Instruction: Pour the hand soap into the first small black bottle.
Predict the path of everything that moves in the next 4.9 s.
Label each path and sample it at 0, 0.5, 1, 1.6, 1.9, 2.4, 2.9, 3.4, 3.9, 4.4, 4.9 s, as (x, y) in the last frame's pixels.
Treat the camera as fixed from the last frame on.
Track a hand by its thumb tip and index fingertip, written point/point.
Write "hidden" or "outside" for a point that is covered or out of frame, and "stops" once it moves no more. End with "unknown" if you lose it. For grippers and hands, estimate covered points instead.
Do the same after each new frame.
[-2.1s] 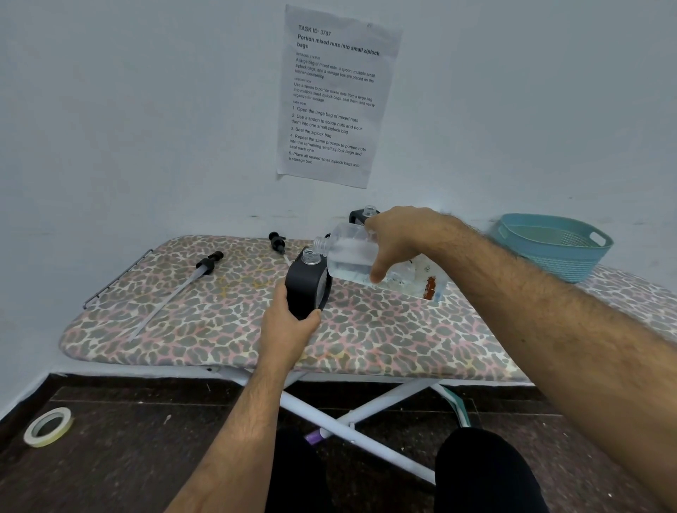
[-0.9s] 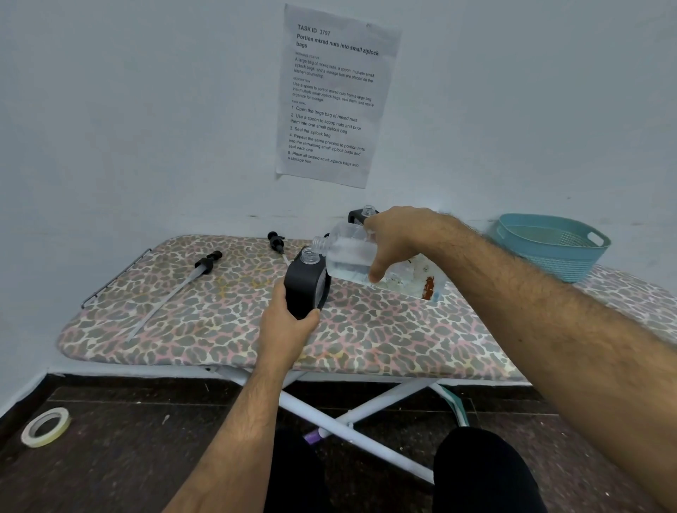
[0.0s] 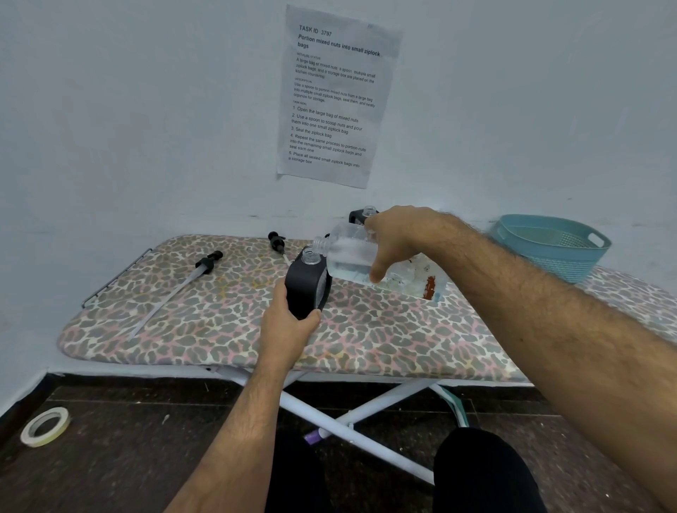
right hand: (369, 280)/(369, 234) (369, 280)/(369, 234) (369, 280)/(370, 235) (370, 279)/(371, 234) (370, 279)/(371, 234) (369, 280)/(370, 236) (369, 280)/(370, 236) (369, 280)/(370, 235) (369, 280)/(368, 234) (369, 280)/(370, 236) (364, 292)/(373, 252)

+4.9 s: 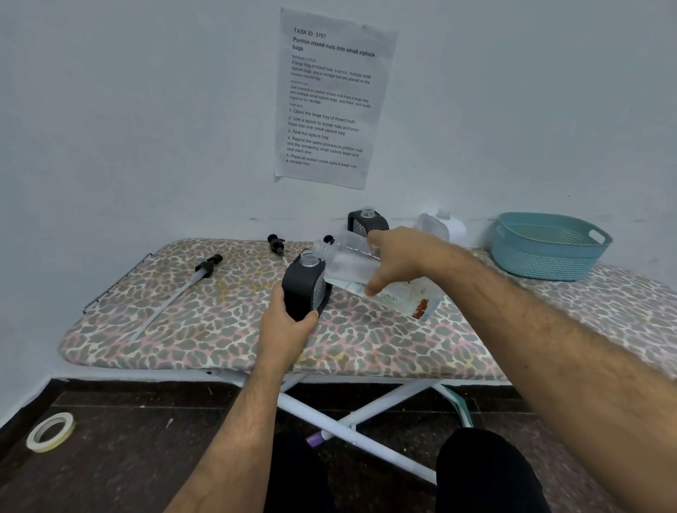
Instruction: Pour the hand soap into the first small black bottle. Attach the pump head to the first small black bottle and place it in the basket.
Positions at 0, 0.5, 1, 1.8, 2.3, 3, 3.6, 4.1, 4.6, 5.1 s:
large clear hand soap bottle: (382, 275) (384, 280) (434, 264) (459, 268) stops
black pump head with short tube: (276, 245) (276, 245) (276, 245) (276, 245) (276, 245) (276, 245) (276, 245) (277, 244) (279, 248) (271, 209)
left hand: (315, 312)/(302, 284) (316, 311)/(301, 282) (318, 311)/(299, 278) (316, 312)/(298, 278) (316, 311)/(300, 282) (295, 315)/(295, 273) (278, 258)/(286, 263) (281, 234)/(273, 249) (288, 231)/(276, 250) (277, 202)/(279, 211)
right hand: (362, 293)/(371, 253) (365, 288)/(385, 259) (414, 259)/(445, 241) (439, 263)/(475, 250) (448, 250)/(469, 243) (339, 285)/(344, 253) (331, 263)/(328, 258) (340, 260)/(332, 260) (333, 267)/(331, 262) (330, 273)/(329, 260)

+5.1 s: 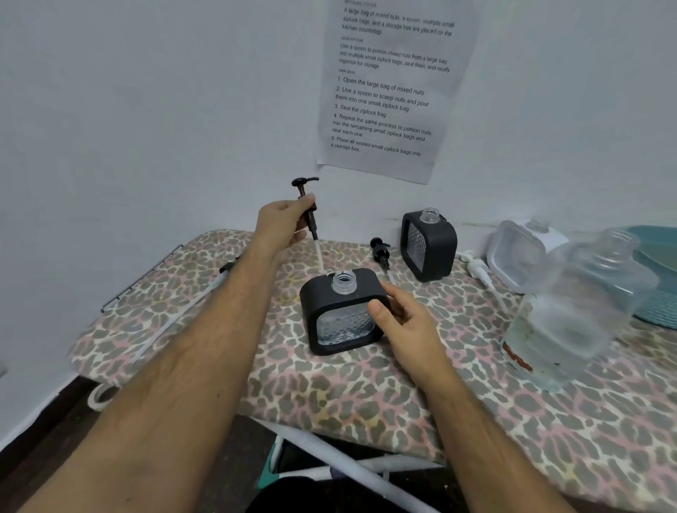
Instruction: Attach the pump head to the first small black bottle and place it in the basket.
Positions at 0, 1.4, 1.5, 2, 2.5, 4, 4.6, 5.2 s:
black pump head with short tube: (307, 205) (343, 249) (345, 254) (344, 270) stops
left hand: (314, 198)/(315, 210) (351, 257)/(347, 238) (352, 264)/(347, 245) (346, 277)/(353, 263) (357, 275)/(339, 229) (345, 279)/(347, 263) (347, 282)/(353, 270) (353, 286)/(344, 270)
right hand: (371, 305)/(371, 280) (367, 302)/(370, 285) (366, 302)/(368, 287) (366, 300)/(370, 285) (386, 288)/(366, 291) (383, 288)/(363, 300) stops

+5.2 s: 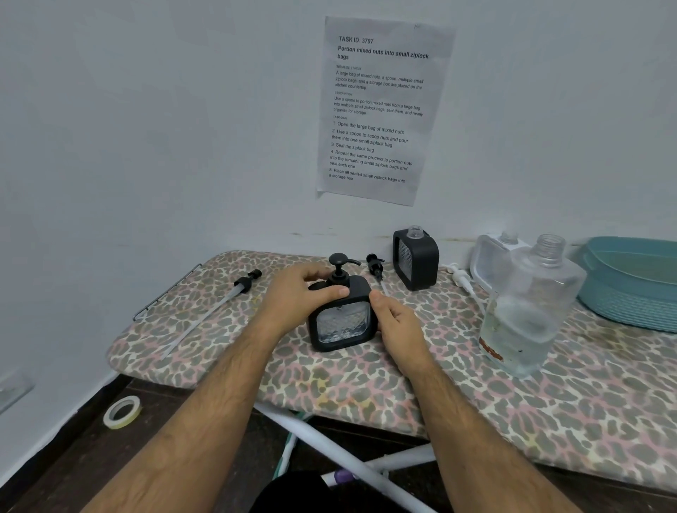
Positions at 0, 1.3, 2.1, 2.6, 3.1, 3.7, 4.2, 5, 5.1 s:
right hand: (372, 291)/(357, 303) (371, 291)/(355, 302) (359, 280)/(353, 270) (357, 282)/(353, 274) (358, 283)/(352, 274) (359, 288)/(352, 281) (357, 279)/(352, 271) stops

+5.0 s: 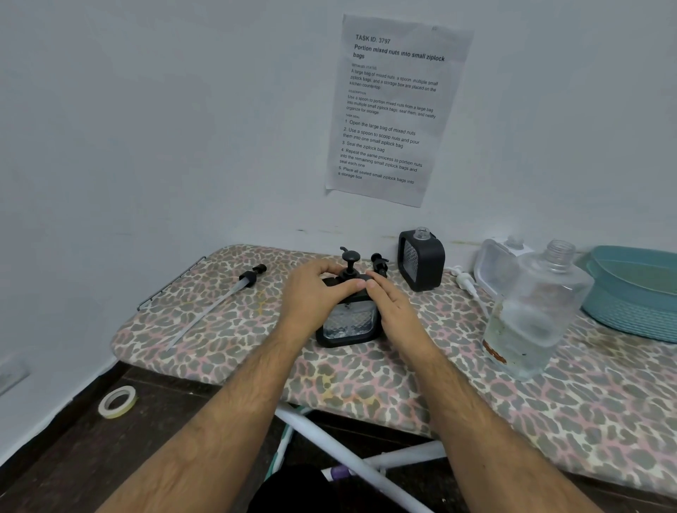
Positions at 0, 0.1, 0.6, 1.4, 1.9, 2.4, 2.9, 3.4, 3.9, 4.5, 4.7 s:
small black square dispenser bottle: (348, 311) (349, 311) (347, 311) (346, 312) (367, 306) (479, 236) outside outside outside outside outside
black pump head with short tube: (350, 270) (350, 269) (348, 270) (348, 274) (375, 257) (499, 158) outside outside outside outside outside
left hand: (364, 280)/(348, 272) (362, 279)/(351, 270) (355, 279)/(354, 270) (338, 316)/(332, 286) (349, 292)/(352, 272) (454, 202)/(461, 196) outside outside/(674, 217) outside outside/(663, 292) outside/(661, 298)
right hand: (366, 280)/(363, 270) (366, 280)/(362, 270) (367, 281)/(361, 270) (358, 292)/(361, 272) (386, 302)/(385, 273) (518, 219)/(515, 193) outside outside outside outside outside

